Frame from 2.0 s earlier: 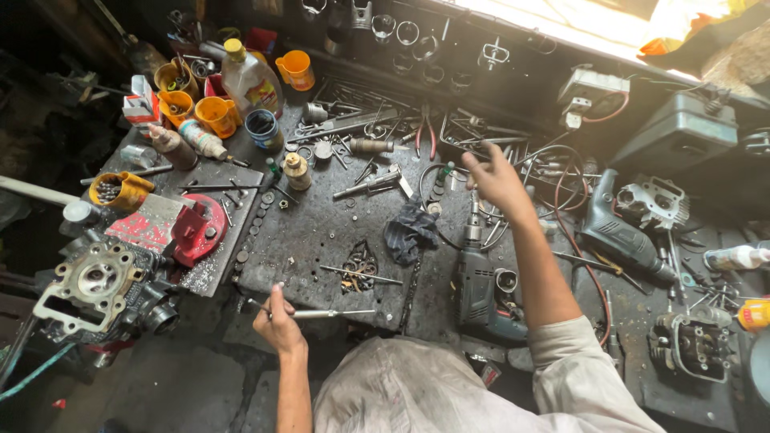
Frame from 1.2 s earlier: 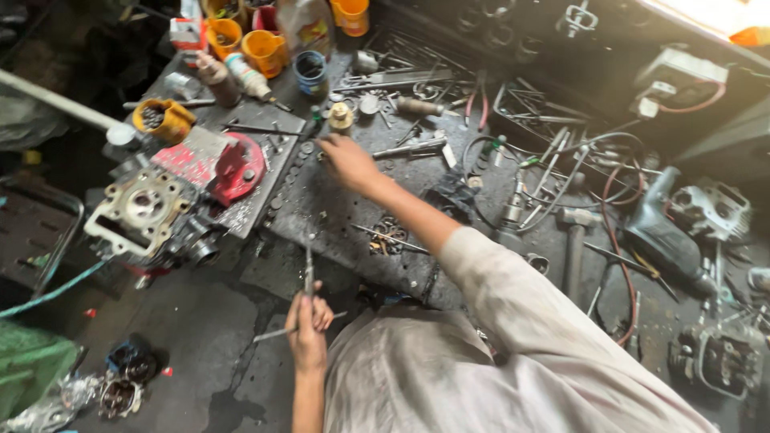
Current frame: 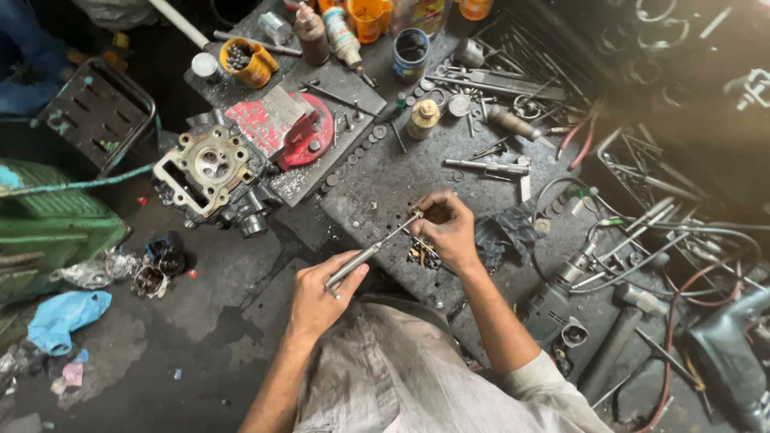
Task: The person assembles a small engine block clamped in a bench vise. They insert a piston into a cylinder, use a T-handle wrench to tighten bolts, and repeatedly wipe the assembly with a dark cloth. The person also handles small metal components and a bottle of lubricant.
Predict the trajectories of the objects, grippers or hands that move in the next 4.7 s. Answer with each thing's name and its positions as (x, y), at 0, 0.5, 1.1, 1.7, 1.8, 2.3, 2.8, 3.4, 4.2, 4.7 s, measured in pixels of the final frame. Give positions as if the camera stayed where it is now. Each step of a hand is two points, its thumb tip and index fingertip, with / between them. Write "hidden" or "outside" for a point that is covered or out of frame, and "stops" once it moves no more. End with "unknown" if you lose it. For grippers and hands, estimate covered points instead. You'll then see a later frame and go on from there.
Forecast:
steel T-handle tool: (354, 263) (302, 269) (219, 277) (214, 275) (215, 275) (223, 275) (227, 270) (235, 273) (225, 257) (274, 210)
small metal valve seat cutter head: (417, 213) (347, 251) (270, 269) (269, 269) (264, 272) (276, 276) (274, 274) (285, 274) (253, 230) (239, 188)
left hand: (365, 266)/(360, 251) (301, 267)/(307, 258) (181, 248)/(229, 264) (173, 248)/(223, 262) (174, 246)/(224, 260) (188, 242)/(232, 259) (193, 238)/(238, 253) (198, 243)/(244, 256) (198, 267)/(238, 236) (166, 214)/(174, 201)
right hand: (413, 221)/(425, 208) (343, 263)/(354, 243) (269, 251)/(286, 277) (290, 239)/(288, 296) (287, 238)/(290, 301) (300, 253)/(297, 314) (311, 246)/(303, 304) (313, 249)/(298, 286) (247, 339)/(264, 260) (274, 218)/(258, 188)

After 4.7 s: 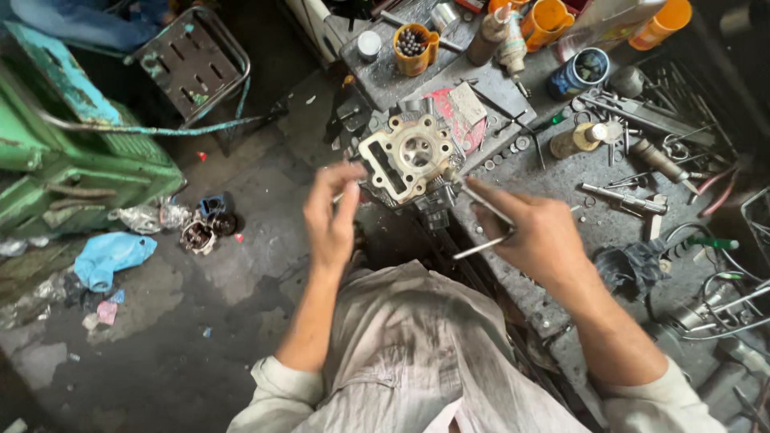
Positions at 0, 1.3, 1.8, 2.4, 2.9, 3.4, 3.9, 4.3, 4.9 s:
steel T-handle tool: (486, 204) (445, 197) (460, 191) (449, 185) (459, 188) (471, 192) (458, 236) (518, 224) (453, 190)
small metal valve seat cutter head: (451, 176) (430, 181) (430, 164) (427, 162) hidden hidden hidden (486, 207) (427, 162)
left hand: (354, 185)/(358, 172) (364, 138)/(368, 130) (365, 136)/(367, 134) (410, 242)/(399, 236) (517, 175)/(534, 144) (508, 164)/(457, 181) (408, 274)/(387, 210) (608, 184)/(589, 187) (430, 252)/(421, 258)
right hand: (481, 211)/(474, 179) (446, 225)/(432, 204) (501, 181)/(496, 156) (479, 196)/(474, 174) (466, 216)/(500, 174) (551, 198)/(569, 155) (483, 251)/(500, 190) (502, 190)/(504, 188) (474, 201)/(443, 147)

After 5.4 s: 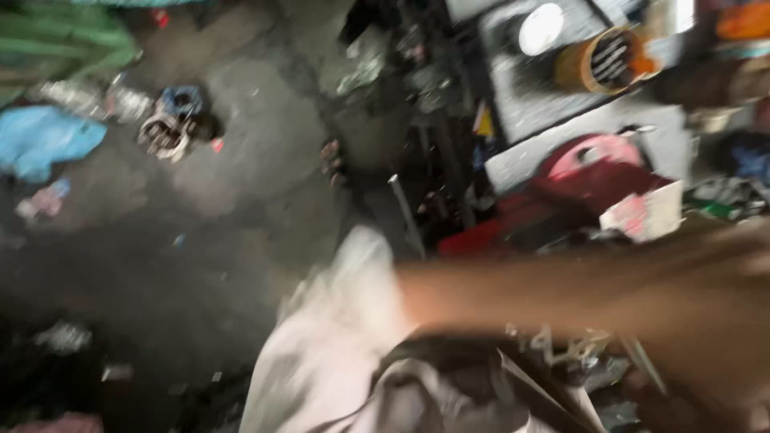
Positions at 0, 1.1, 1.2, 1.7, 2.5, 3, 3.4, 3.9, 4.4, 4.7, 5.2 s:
steel T-handle tool: (644, 363) (647, 369) (647, 370) (654, 374) (634, 345) (650, 366) (617, 413) (640, 346) (634, 347) (627, 341) (637, 334)
small metal valve seat cutter head: hidden hidden hidden (618, 316) (610, 312) (611, 303) (609, 301) (606, 299) (603, 296) (608, 293) (599, 287)
left hand: (700, 407)/(728, 354) outside/(652, 369) (726, 407)/(755, 338) outside/(599, 412) (734, 374)/(743, 337) outside/(586, 430) outside/(588, 363) outside/(753, 315) (555, 432)/(514, 423) outside/(563, 394) (718, 358)/(704, 331)
right hand: (646, 337)/(672, 303) (589, 360)/(657, 296) (603, 335)/(655, 293) outside (643, 327)/(644, 280) outside (614, 424)/(657, 311) (687, 375)/(662, 313) (693, 390)/(685, 327) (665, 373)/(674, 324) (617, 350)/(642, 297)

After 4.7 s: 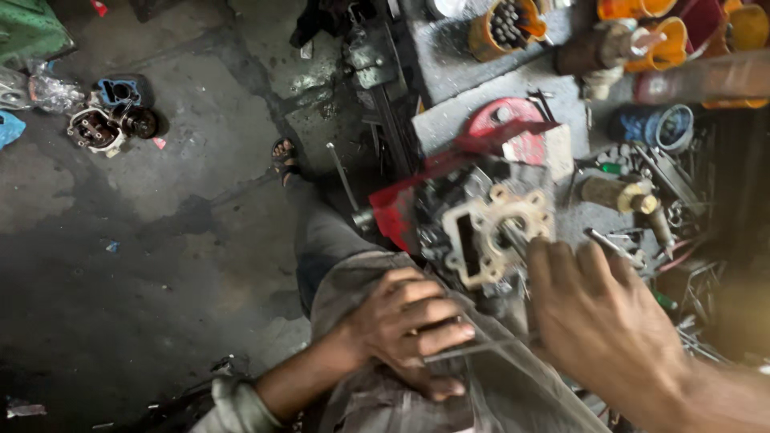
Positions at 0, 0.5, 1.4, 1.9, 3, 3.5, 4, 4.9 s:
steel T-handle tool: (525, 271) (546, 283) (525, 319) (528, 259) (521, 251) (538, 275) (522, 272) (528, 264)
small metal valve seat cutter head: (508, 230) (514, 245) (501, 226) (493, 214) hidden (508, 225) stops
left hand: (469, 384)/(469, 321) (611, 295)/(601, 277) (466, 340)/(467, 294) (673, 249)/(617, 226) (651, 259)/(620, 240) (567, 333)/(507, 320) (463, 349)/(489, 282) (471, 359)/(428, 348)
right hand: (561, 302)/(563, 254) (526, 293)/(549, 250) (539, 330)/(559, 254) (556, 253)/(533, 217) (491, 225)/(501, 199) (652, 337)/(696, 275) (523, 299)/(555, 251) (548, 314)/(545, 239)

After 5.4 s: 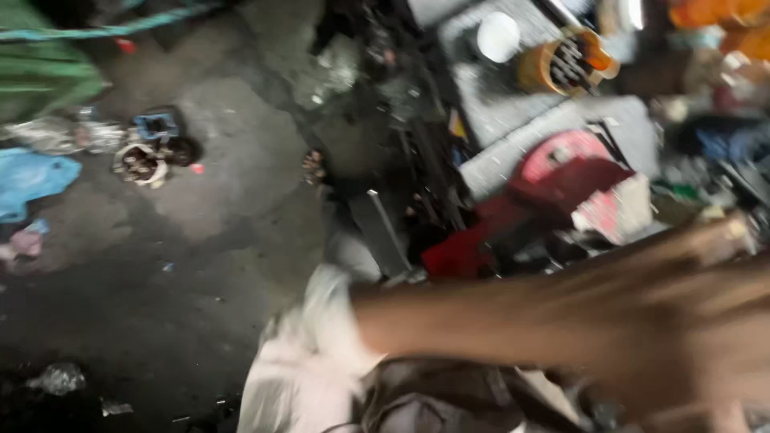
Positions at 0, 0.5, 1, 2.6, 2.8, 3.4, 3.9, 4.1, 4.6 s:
steel T-handle tool: (639, 377) (670, 412) (591, 351) hidden (597, 323) (588, 366) (599, 321) (640, 368) (593, 375)
left hand: outside/(747, 387) (719, 407)/(594, 361) (543, 428)/(562, 391) (701, 314)/(700, 280) outside/(746, 267) outside/(527, 363) (737, 334)/(662, 299) outside/(644, 313) outside/(556, 383)
right hand: (597, 361)/(621, 301) outside (608, 380)/(614, 290) (575, 300)/(583, 261) (663, 351)/(637, 292) (592, 376)/(608, 302) (606, 310)/(582, 268) (726, 383)/(737, 332) (610, 356)/(621, 303)

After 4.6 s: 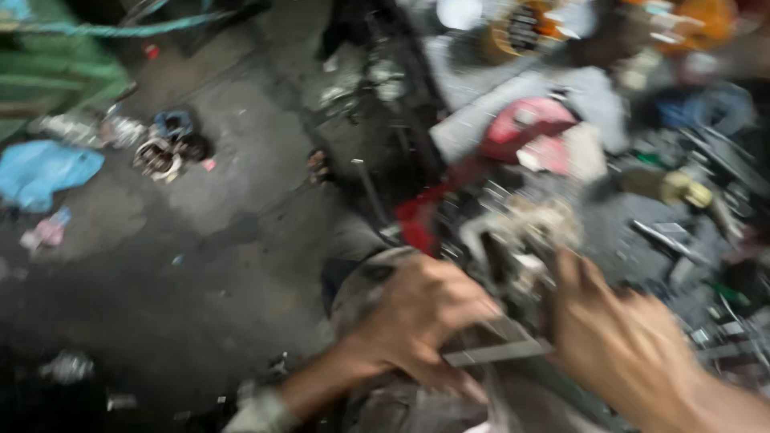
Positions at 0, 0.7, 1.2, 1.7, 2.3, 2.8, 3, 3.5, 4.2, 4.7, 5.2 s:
steel T-handle tool: (544, 315) (563, 273) (525, 304) (588, 307) (542, 289) (592, 311) (574, 294) (537, 304) (571, 276) (738, 387) (667, 314)
small metal valve seat cutter head: hidden hidden hidden hidden hidden hidden hidden hidden hidden outside (689, 278)
left hand: (483, 371)/(497, 307) (719, 200)/(653, 197) (475, 380)/(462, 294) (683, 302)/(648, 284) (493, 384)/(474, 296) (682, 320)/(657, 294) (722, 279)/(677, 232) (504, 363)/(483, 325) (656, 272)/(638, 256) (427, 172)/(427, 167) (488, 235)/(501, 213)
right hand: (571, 309)/(583, 260) (648, 301)/(634, 245) (527, 348)/(573, 258) (599, 303)/(587, 261) (563, 329)/(561, 242) (601, 304)/(599, 256) (636, 316)/(621, 259) (562, 321)/(573, 264) (620, 296)/(579, 289) outside/(681, 432) (651, 347)/(658, 315)

